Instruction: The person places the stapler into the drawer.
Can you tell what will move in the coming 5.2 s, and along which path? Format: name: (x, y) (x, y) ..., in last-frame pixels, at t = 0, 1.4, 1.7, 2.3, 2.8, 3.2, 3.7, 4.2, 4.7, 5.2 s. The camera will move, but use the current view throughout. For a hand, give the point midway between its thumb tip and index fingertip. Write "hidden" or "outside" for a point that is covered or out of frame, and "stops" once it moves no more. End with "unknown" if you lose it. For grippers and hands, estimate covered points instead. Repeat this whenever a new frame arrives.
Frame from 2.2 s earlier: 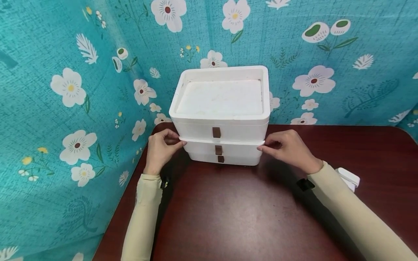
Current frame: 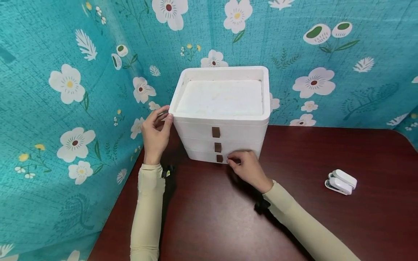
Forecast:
white plastic drawer with brown tab: (219, 158) (218, 157) (219, 158) (218, 163) (217, 170) (217, 176) (217, 180) stops
right hand: (230, 159) (222, 165) (223, 166) (222, 175) (220, 188) (221, 197) (220, 205) (221, 205) (224, 201) (237, 191)

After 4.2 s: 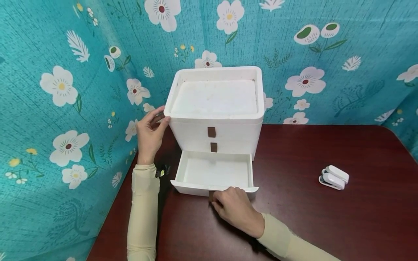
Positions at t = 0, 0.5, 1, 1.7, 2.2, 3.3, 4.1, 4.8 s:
right hand: (218, 204) (221, 200) (233, 190) (259, 173) (282, 166) (324, 160) (330, 173) (331, 178)

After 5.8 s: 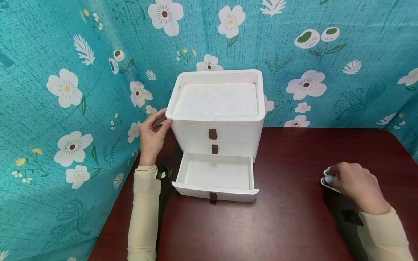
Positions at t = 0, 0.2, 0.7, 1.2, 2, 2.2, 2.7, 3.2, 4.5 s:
small white stapler: (331, 183) (330, 181) (328, 178) (324, 174) (309, 167) (302, 166) (287, 160) (273, 157) (233, 162)
right hand: (334, 180) (334, 180) (331, 177) (327, 174) (309, 169) (303, 168) (290, 161) (276, 158) (241, 159)

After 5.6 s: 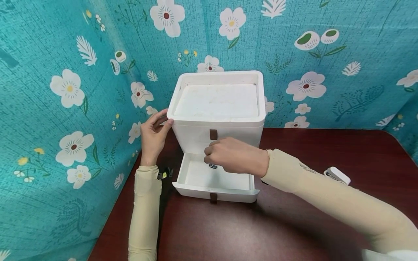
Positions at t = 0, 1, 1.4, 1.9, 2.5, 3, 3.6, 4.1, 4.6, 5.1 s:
small white stapler: (213, 165) (206, 173) (207, 174) (205, 175) (206, 176) (208, 171) stops
right hand: (221, 160) (211, 168) (210, 169) (211, 170) (210, 171) (209, 171) (210, 166) (216, 166) (223, 167) (236, 165)

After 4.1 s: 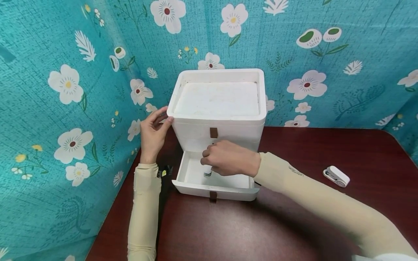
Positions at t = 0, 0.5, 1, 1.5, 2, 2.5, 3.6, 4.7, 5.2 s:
small white stapler: (337, 176) (337, 176) (337, 176) (337, 176) (337, 176) (337, 176) (335, 176) (335, 176) (328, 171)
right hand: (216, 164) (223, 165) (236, 163) (255, 159) (277, 158) (304, 159) (333, 169) (336, 171) (329, 168)

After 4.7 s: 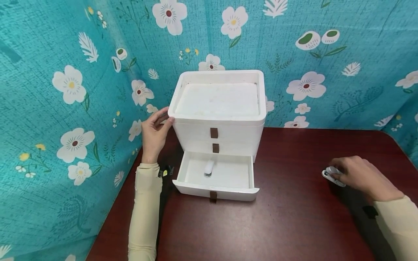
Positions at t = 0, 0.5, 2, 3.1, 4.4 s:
small white stapler: (334, 175) (327, 170) (278, 156) (236, 168) (228, 177)
right hand: (335, 172) (328, 168) (283, 156) (244, 163) (230, 173)

